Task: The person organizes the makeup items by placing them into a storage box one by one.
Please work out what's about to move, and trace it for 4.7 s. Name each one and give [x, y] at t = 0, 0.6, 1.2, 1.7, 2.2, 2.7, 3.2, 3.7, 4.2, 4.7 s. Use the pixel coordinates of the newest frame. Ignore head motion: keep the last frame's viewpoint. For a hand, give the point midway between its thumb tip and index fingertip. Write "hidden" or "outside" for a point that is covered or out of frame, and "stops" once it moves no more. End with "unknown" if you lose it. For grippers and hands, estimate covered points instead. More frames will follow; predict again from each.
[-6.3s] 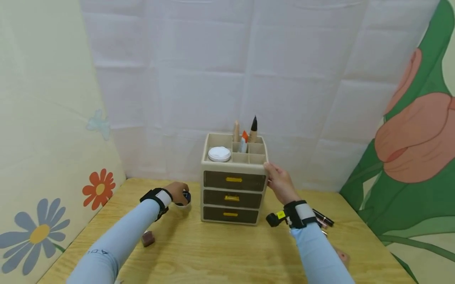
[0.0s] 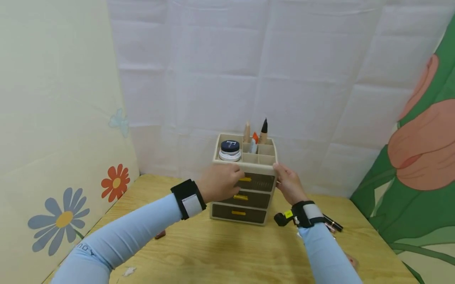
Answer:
translucent brown drawer with yellow handle: [248, 181] [249, 181] [248, 181] [249, 181] [245, 186] [243, 191] [244, 199] stops
left hand: [249, 184] [256, 183] [255, 179] [255, 178] [255, 187] [254, 194] [256, 205] [257, 207] [243, 206] [199, 194]

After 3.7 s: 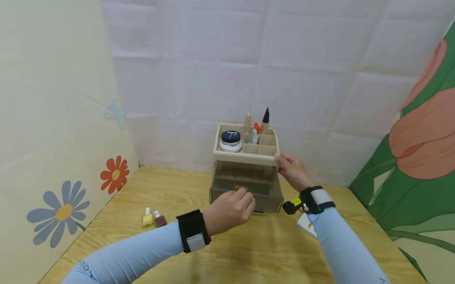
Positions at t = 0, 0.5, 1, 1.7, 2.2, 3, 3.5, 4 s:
maroon nail polish bottle: [160, 220] [160, 220] [160, 220] [162, 220] [166, 219] [171, 213] [185, 191] [219, 161]
left hand: [259, 199] [245, 198] [201, 187] [172, 217] [173, 223] [178, 218] [192, 197] [225, 169]

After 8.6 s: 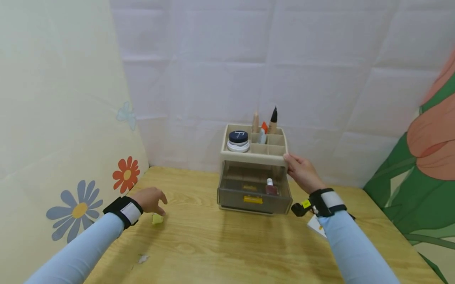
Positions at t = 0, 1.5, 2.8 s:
yellow nail polish bottle: [158, 218] [163, 212] [220, 164]
left hand: [175, 211] [173, 218] [233, 170]

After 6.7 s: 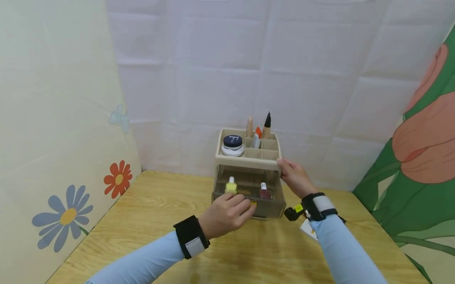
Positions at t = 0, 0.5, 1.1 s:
translucent brown drawer with yellow handle: [248, 198] [249, 194] [249, 184]
left hand: [262, 206] [264, 200] [263, 187]

